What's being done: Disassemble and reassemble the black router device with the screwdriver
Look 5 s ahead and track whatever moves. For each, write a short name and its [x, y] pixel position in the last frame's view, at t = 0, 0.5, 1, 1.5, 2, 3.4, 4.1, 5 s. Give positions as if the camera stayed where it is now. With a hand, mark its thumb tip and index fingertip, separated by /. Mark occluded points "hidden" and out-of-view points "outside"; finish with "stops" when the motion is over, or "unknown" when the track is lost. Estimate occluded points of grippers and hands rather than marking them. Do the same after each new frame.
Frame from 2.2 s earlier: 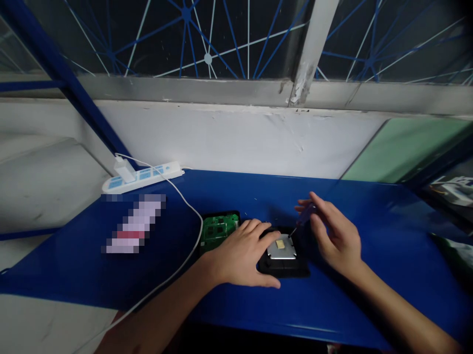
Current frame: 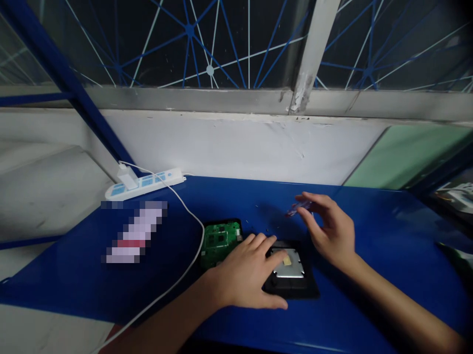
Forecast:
screwdriver with clear purple and red handle: [295, 209] [266, 208] [269, 210] [312, 215] [330, 235] [327, 239] [326, 240] [327, 244]
left hand: [291, 313]/[288, 257] [292, 314]/[289, 257] [292, 313]/[288, 257] [292, 314]/[288, 255] [284, 300]/[290, 248] [300, 311]/[302, 266] [301, 309]/[303, 268] [302, 310]/[302, 271]
right hand: [301, 212]/[302, 195] [268, 208]/[264, 194] [271, 209]/[267, 196] [322, 210]/[328, 196] [342, 226]/[343, 214] [334, 228]/[333, 217] [334, 227]/[334, 216] [335, 233]/[337, 219]

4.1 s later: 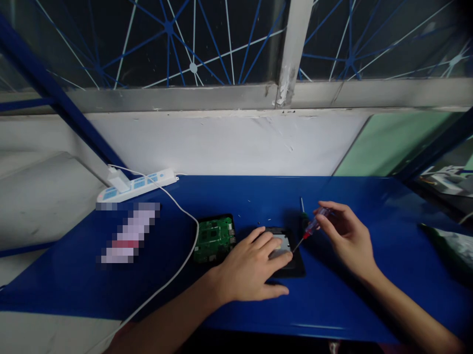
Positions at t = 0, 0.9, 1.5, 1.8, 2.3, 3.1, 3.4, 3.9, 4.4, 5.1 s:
screwdriver with clear purple and red handle: [312, 228] [312, 231] [296, 237] [300, 237] [306, 242] [310, 230] [310, 230] [309, 231] [309, 230] [299, 231]
left hand: [290, 295]/[291, 257] [290, 295]/[291, 259] [286, 285]/[285, 249] [285, 285]/[284, 250] [285, 287]/[287, 253] [289, 286]/[285, 256] [288, 284]/[285, 256] [288, 283]/[285, 255] [287, 287]/[287, 257] [278, 287]/[276, 232]
right hand: [319, 216]/[319, 205] [319, 221]/[320, 208] [302, 237]/[296, 221] [309, 232]/[304, 214] [312, 238]/[309, 221] [317, 223]/[318, 207] [318, 223]/[319, 207] [317, 225]/[317, 209] [317, 223]/[317, 208] [307, 229]/[301, 210]

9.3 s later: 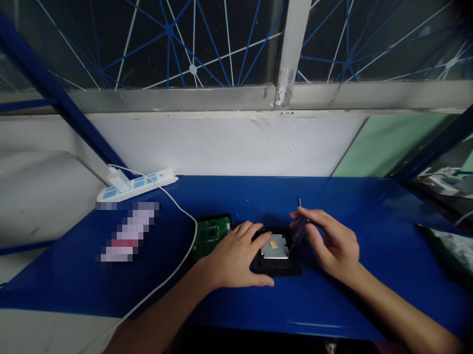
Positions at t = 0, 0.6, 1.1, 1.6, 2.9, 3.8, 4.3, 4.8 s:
screwdriver with clear purple and red handle: [298, 232] [296, 233] [296, 233] [297, 234] [299, 232] [296, 232] [297, 231] [282, 219]
left hand: [273, 289]/[272, 235] [274, 289]/[273, 235] [273, 289]/[273, 235] [274, 289]/[273, 235] [274, 289]/[273, 235] [273, 289]/[272, 235] [271, 295]/[270, 238] [274, 301]/[273, 243]
right hand: [305, 229]/[298, 211] [300, 230]/[299, 210] [299, 230]/[298, 210] [301, 234]/[297, 221] [308, 233]/[297, 214] [296, 238]/[296, 221] [301, 230]/[300, 211] [287, 223]/[291, 214]

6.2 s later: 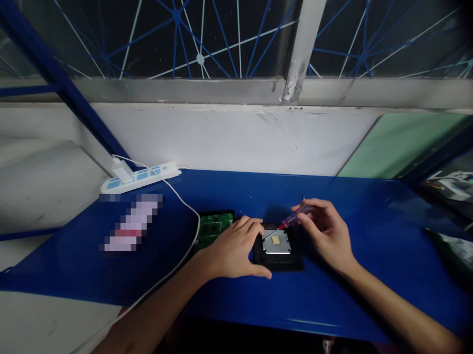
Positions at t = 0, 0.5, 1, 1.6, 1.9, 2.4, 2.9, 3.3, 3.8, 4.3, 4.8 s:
screwdriver with clear purple and red handle: [289, 221] [288, 221] [288, 221] [288, 221] [289, 220] [288, 222] [277, 222] [261, 218] [268, 218] stops
left hand: [272, 283]/[265, 240] [272, 283]/[265, 241] [271, 283]/[265, 241] [270, 283]/[263, 246] [270, 282]/[263, 247] [270, 282]/[263, 247] [272, 282]/[265, 239] [272, 280]/[268, 229] stops
right hand: [300, 215]/[303, 203] [298, 216]/[301, 205] [298, 215]/[301, 204] [298, 215]/[301, 204] [298, 215]/[302, 204] [298, 218]/[301, 206] [284, 224]/[279, 209] [266, 219]/[252, 204] [272, 220]/[268, 205] stops

